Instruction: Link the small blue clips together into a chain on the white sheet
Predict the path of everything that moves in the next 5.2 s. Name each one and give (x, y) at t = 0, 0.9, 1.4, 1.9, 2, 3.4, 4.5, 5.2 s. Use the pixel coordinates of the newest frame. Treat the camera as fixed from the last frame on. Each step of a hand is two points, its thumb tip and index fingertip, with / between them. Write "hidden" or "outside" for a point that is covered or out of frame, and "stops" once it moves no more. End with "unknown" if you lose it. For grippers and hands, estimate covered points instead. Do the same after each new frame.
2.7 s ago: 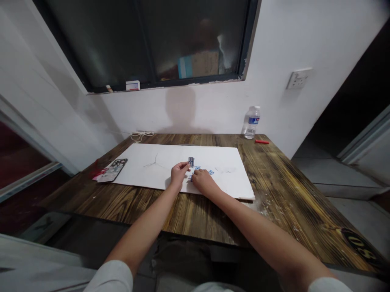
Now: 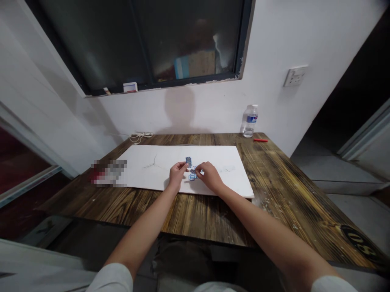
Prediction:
stack of small blue clips: (189, 162) (197, 165) (191, 163) (190, 163) (190, 163) (192, 164) (188, 162) (189, 162)
small blue striped clip: hidden hidden hidden (201, 177) (201, 177) (198, 165) hidden hidden
small blue striped clip: hidden hidden hidden hidden hidden hidden (193, 177) (195, 168)
left hand: (189, 164)/(187, 164) (197, 169)/(195, 169) (191, 165)/(189, 165) (191, 165)/(189, 165) (191, 165)/(189, 165) (193, 166)/(191, 167) (188, 163)/(186, 164) (189, 164)/(187, 164)
right hand: (197, 171)/(196, 172) (200, 168)/(201, 171) (200, 173)/(201, 173) (201, 179)/(203, 177) (201, 179)/(203, 178) (199, 165)/(200, 167) (194, 180)/(192, 176) (198, 167)/(195, 168)

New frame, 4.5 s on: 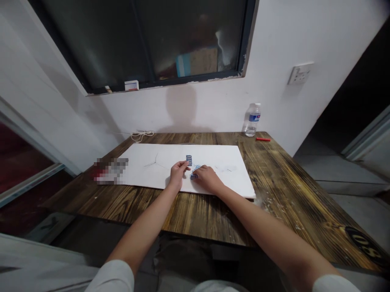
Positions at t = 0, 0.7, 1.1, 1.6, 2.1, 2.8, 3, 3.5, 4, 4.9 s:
small blue striped clip: (194, 176) (197, 167) (197, 163) (199, 161) (198, 163) hidden hidden hidden hidden hidden
right hand: (195, 179)/(193, 174) (199, 166)/(196, 166) (200, 163)/(200, 162) (202, 161)/(204, 164) (199, 163)/(201, 166) (198, 167)/(198, 170) (198, 174)/(197, 173) (197, 175)/(198, 175) (198, 178)/(202, 179) (200, 175)/(201, 176)

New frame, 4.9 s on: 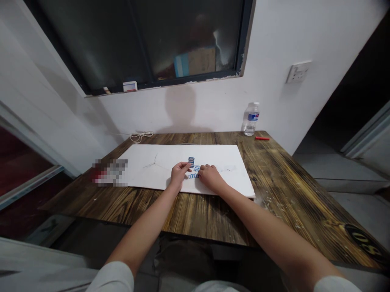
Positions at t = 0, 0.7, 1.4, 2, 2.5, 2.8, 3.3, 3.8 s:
small blue striped clip: (197, 176) (198, 176) (197, 173) (198, 165) hidden hidden hidden hidden
right hand: (200, 175)/(200, 176) (197, 179)/(198, 176) (201, 175)/(197, 174) (199, 166)/(200, 167) (199, 166)/(201, 169) (198, 166)/(199, 169) (193, 176)/(193, 173) (193, 179)/(195, 176)

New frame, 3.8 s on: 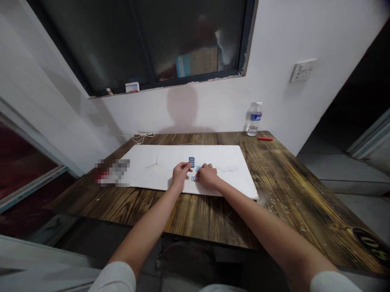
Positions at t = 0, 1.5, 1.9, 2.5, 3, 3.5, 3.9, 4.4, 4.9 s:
stack of small blue clips: (191, 161) (198, 165) (195, 164) (194, 163) (193, 163) (194, 163) (193, 163) (196, 164) (199, 165)
small blue striped clip: hidden hidden hidden hidden hidden (206, 169) (200, 162) (200, 165) hidden
left hand: (192, 164)/(190, 164) (198, 168)/(195, 169) (195, 165)/(193, 167) (194, 165)/(191, 166) (194, 164)/(192, 166) (194, 164)/(191, 166) (193, 164)/(191, 166) (196, 166)/(194, 168) (199, 169)/(196, 170)
right hand: (195, 180)/(197, 177) (200, 166)/(202, 171) (205, 162)/(204, 165) (212, 168)/(211, 168) (211, 169)/(209, 167) (211, 168)/(209, 168) (201, 166)/(198, 165) (201, 165)/(202, 166) (200, 165)/(202, 168)

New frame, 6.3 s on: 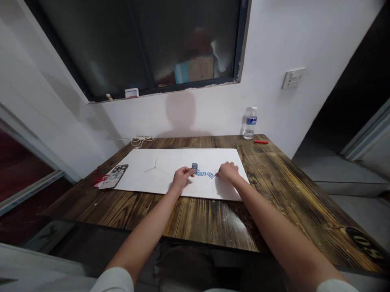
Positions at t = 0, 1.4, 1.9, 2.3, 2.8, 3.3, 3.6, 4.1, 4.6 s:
small blue striped clip: (217, 174) (199, 171) (196, 168) hidden hidden hidden hidden hidden hidden
small blue striped clip: (210, 175) (210, 175) (210, 175) (210, 175) (210, 175) (211, 175) (208, 174) (199, 174) (200, 170)
right hand: (216, 174)/(220, 172) (200, 171)/(197, 172) (199, 172)/(194, 171) (199, 173)/(192, 169) (210, 176)/(210, 171) (210, 179)/(211, 175) (210, 179)/(207, 176) (201, 174)/(200, 171) (200, 168)/(202, 169)

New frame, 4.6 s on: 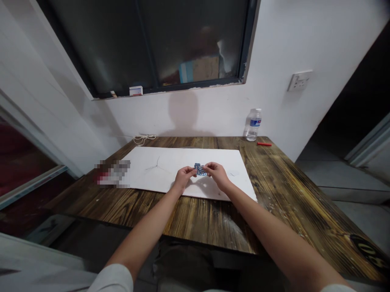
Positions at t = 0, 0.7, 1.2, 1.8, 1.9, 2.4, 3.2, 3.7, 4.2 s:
right hand: (202, 167)/(204, 169) (200, 168)/(204, 171) (209, 166)/(208, 166) (204, 179)/(205, 180) (203, 178)/(205, 181) (204, 177)/(205, 177) (203, 169)/(202, 164) (202, 169)/(203, 171) (202, 169)/(205, 174)

